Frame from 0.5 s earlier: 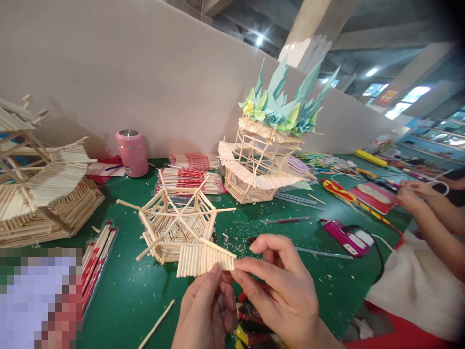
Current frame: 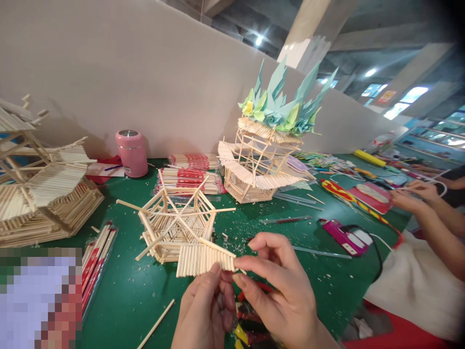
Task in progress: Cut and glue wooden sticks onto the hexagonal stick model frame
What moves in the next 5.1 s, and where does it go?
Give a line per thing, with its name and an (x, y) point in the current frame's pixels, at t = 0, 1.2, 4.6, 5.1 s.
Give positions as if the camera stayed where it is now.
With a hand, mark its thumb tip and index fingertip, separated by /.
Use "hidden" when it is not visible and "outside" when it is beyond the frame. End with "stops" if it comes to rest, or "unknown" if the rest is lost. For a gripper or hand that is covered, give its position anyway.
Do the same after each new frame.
right hand: (243, 269)/(235, 266) (236, 263)/(237, 251) (228, 348)/outside unknown

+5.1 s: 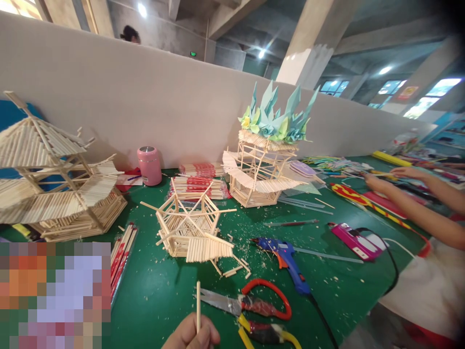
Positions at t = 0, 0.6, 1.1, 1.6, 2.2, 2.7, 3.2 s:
hexagonal stick model frame: (189, 227) (189, 227) (188, 226) (177, 230) stops
wooden stick: hidden (113, 273) (152, 248) (142, 263) (117, 305) (164, 325) (174, 322)
scissors with red and yellow handles: (247, 310) (247, 310) (247, 310) (247, 310) (247, 310) (253, 313) (263, 283)

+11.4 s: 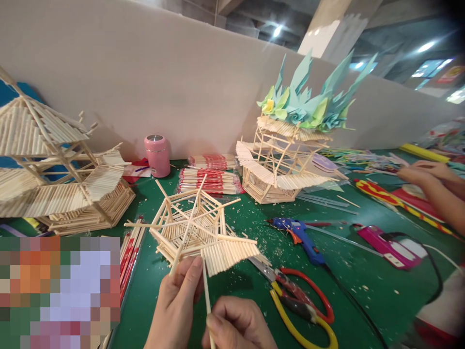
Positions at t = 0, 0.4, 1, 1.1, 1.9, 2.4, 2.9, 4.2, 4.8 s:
wooden stick: (207, 301) (210, 304) (212, 304) (213, 304) (212, 302) (212, 304) (211, 303) hidden (203, 313)
scissors with red and yellow handles: (282, 289) (282, 289) (282, 289) (282, 289) (282, 289) (282, 289) (282, 289) (282, 288) (287, 325)
left hand: (203, 256)/(200, 284) (205, 258)/(201, 290) (209, 267)/(208, 280) (210, 267)/(208, 282) (211, 266)/(205, 289) (206, 270)/(208, 277) (213, 271)/(217, 290) unknown

